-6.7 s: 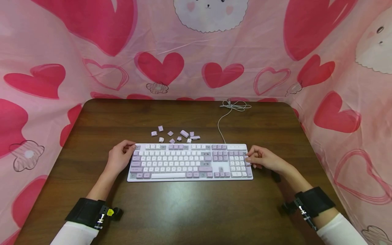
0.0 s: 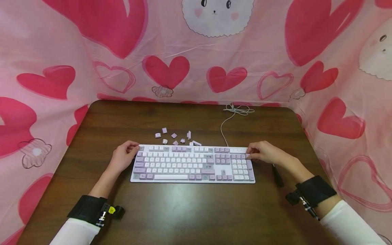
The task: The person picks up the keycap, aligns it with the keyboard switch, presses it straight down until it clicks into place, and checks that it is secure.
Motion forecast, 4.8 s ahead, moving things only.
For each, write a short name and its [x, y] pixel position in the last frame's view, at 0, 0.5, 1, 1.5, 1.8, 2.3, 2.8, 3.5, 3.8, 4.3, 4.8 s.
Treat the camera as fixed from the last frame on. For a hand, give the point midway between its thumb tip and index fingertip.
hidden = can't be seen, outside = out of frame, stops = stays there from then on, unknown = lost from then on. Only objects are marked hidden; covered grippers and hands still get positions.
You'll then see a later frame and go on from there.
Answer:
long purple Enter keycap: [197, 144] [197, 144] [197, 144] [197, 144] [197, 144] [197, 144] [197, 144] [196, 141] [194, 141] [200, 140] [209, 151]
right hand: [248, 159] [248, 160] [248, 161] [247, 160] [246, 159] [226, 133] [205, 137] [198, 144] [197, 143] [201, 144] [210, 153]

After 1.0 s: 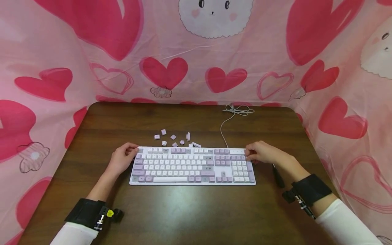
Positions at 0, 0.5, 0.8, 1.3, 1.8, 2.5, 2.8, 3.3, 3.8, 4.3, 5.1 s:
long purple Enter keycap: [197, 144] [197, 144] [197, 144] [197, 144] [197, 144] [196, 143] [194, 142] [200, 141] [209, 152] [210, 163] [207, 166]
right hand: [249, 162] [247, 161] [247, 160] [226, 134] [205, 138] [197, 145] [196, 144] [201, 145] [210, 154] [211, 165] [208, 168]

